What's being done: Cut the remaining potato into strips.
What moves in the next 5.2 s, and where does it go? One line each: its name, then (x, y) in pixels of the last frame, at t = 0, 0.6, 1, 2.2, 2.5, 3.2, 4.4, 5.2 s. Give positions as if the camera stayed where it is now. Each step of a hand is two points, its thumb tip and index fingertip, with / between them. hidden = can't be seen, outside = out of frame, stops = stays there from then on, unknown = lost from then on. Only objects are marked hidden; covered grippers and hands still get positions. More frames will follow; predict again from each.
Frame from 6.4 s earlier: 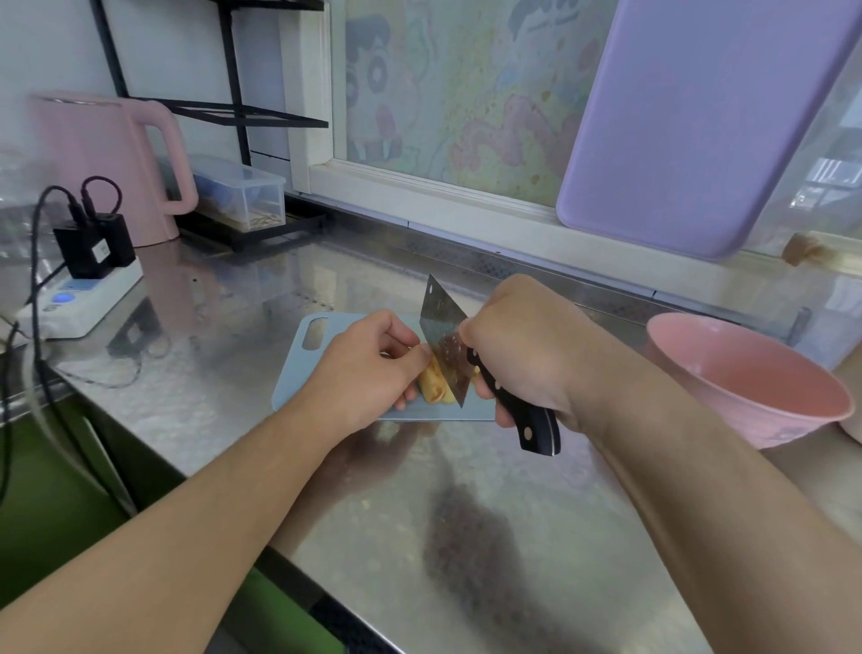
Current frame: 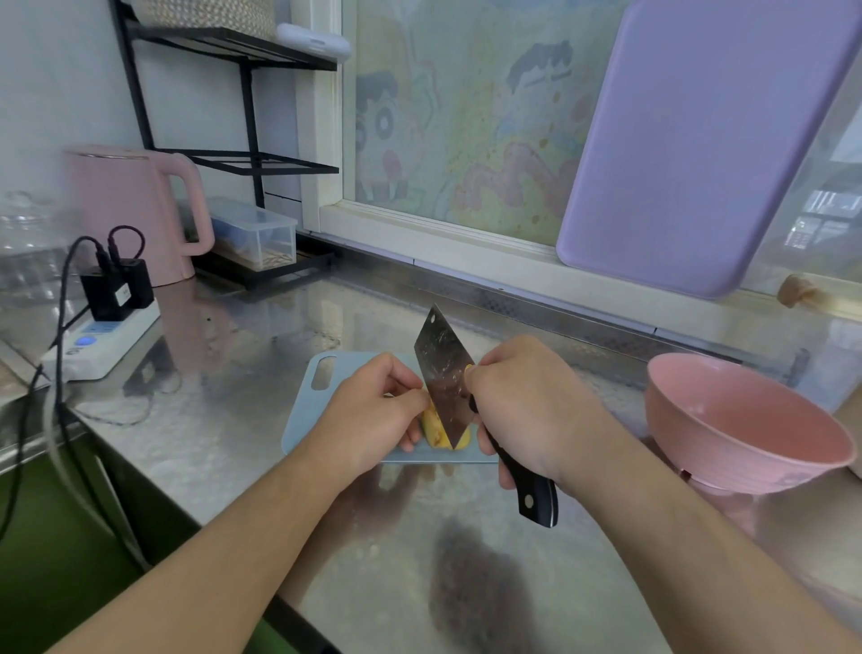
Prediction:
black-handled cleaver: hidden hidden (443, 385) (441, 378) (440, 377) (443, 396) (437, 379) (429, 372)

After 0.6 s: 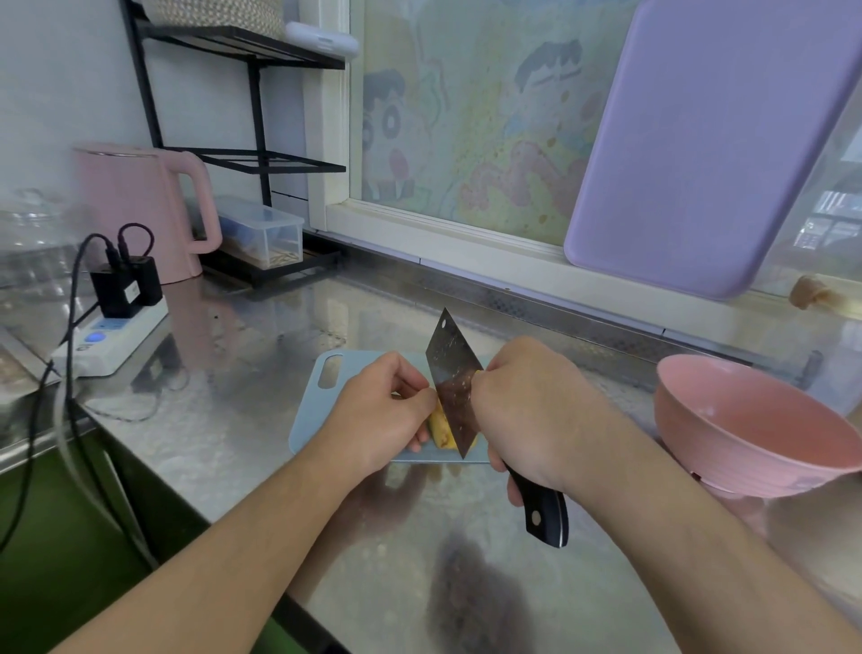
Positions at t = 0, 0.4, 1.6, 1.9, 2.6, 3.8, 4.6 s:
black-handled cleaver: hidden (452, 384) (449, 377) (449, 376) (452, 395) (446, 378) (438, 371)

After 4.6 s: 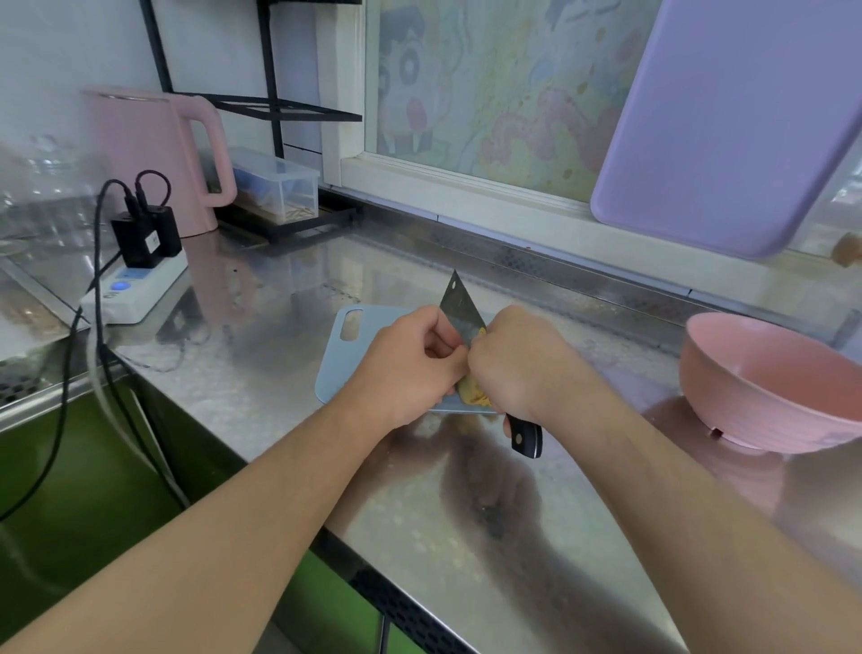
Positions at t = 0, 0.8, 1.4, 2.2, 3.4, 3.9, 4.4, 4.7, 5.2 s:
black-handled cleaver: (465, 321) (478, 348) (502, 308) (523, 317) (510, 317) (495, 325) (483, 337) stops
sliced potato piece: (471, 390) (469, 389) (476, 373) (477, 367) (440, 337) (428, 348) stops
left hand: (458, 357)/(455, 353) (464, 352)/(456, 353) (459, 347)/(455, 347) (492, 406)/(485, 361) (440, 332)/(446, 308) (442, 353)/(418, 329) (449, 341)/(436, 331) (446, 358)/(436, 345) (437, 338)/(422, 329)
right hand: (488, 354)/(496, 362) (502, 379)/(518, 388) (529, 313)/(519, 343) (558, 336)/(556, 361) (543, 335)/(541, 359) (524, 336)/(530, 362) (511, 349)/(520, 375) (502, 348)/(510, 377) (504, 351)/(512, 379)

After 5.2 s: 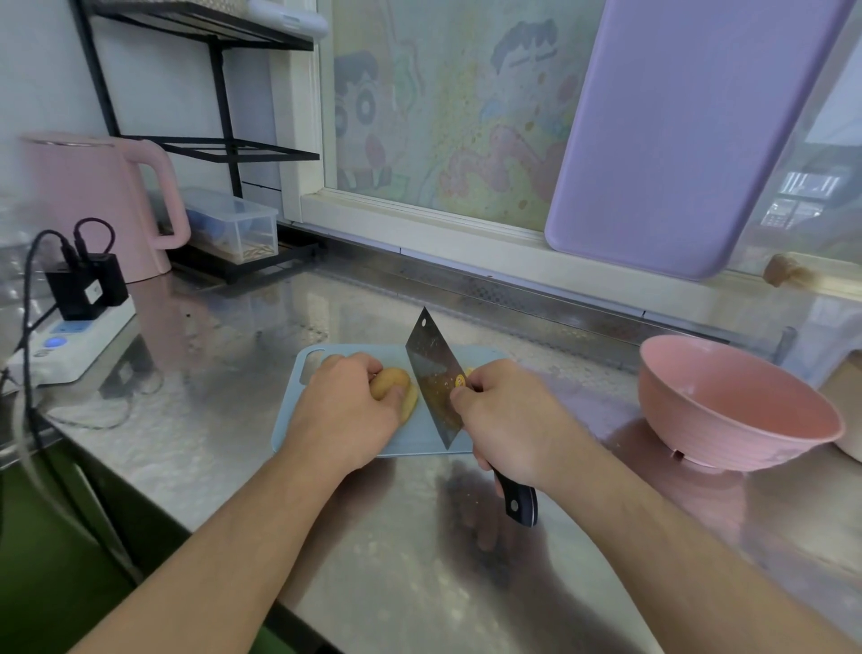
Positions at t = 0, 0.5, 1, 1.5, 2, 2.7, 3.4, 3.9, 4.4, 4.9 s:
sliced potato piece: (393, 390) (370, 374) (393, 388) (395, 391) (394, 386) (394, 393) (391, 388) (398, 391) (403, 378) (395, 364)
left hand: (400, 378)/(384, 368) (372, 368)/(358, 362) (416, 386)/(385, 388) (404, 377)/(382, 393) (405, 375)/(387, 384) (402, 383)/(377, 367) (397, 384)/(376, 372) (422, 398)/(387, 399) (408, 371)/(378, 401) (389, 363)/(378, 377)

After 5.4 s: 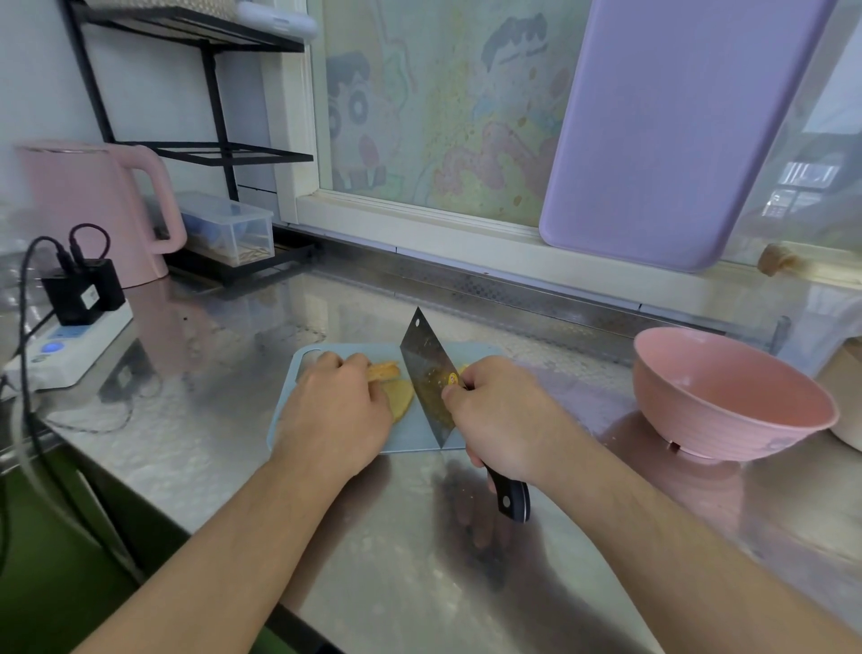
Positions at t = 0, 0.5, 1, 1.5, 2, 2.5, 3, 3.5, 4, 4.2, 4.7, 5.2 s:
sliced potato piece: (389, 383) (397, 393) (394, 390) (410, 406) stops
left hand: (370, 378)/(368, 378) (405, 390)/(374, 410) (398, 372)/(369, 417) (406, 377)/(406, 358) (430, 423)/(391, 418) (426, 420)/(412, 389) (420, 410)/(414, 362) (418, 396)/(413, 358) (407, 389)/(413, 378) (409, 392)/(411, 382) (411, 392)/(411, 381) (412, 393)/(410, 388)

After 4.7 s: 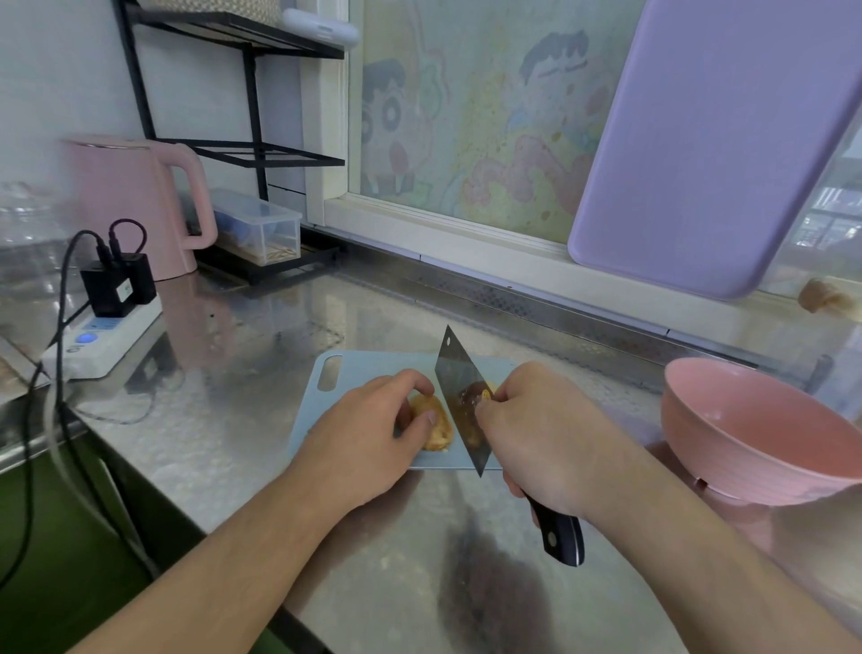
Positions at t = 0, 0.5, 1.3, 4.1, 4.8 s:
black-handled cleaver: (466, 402) (461, 405) (445, 387) (464, 407) (458, 388)
left hand: (434, 408)/(434, 397) (434, 409)/(433, 404) (430, 411)/(430, 409) (540, 316)/(490, 370) (428, 405)/(431, 399)
right hand: (487, 406)/(500, 434) (480, 407)/(492, 428) (475, 419)/(470, 432) (498, 373)/(500, 408) (481, 386)/(487, 420)

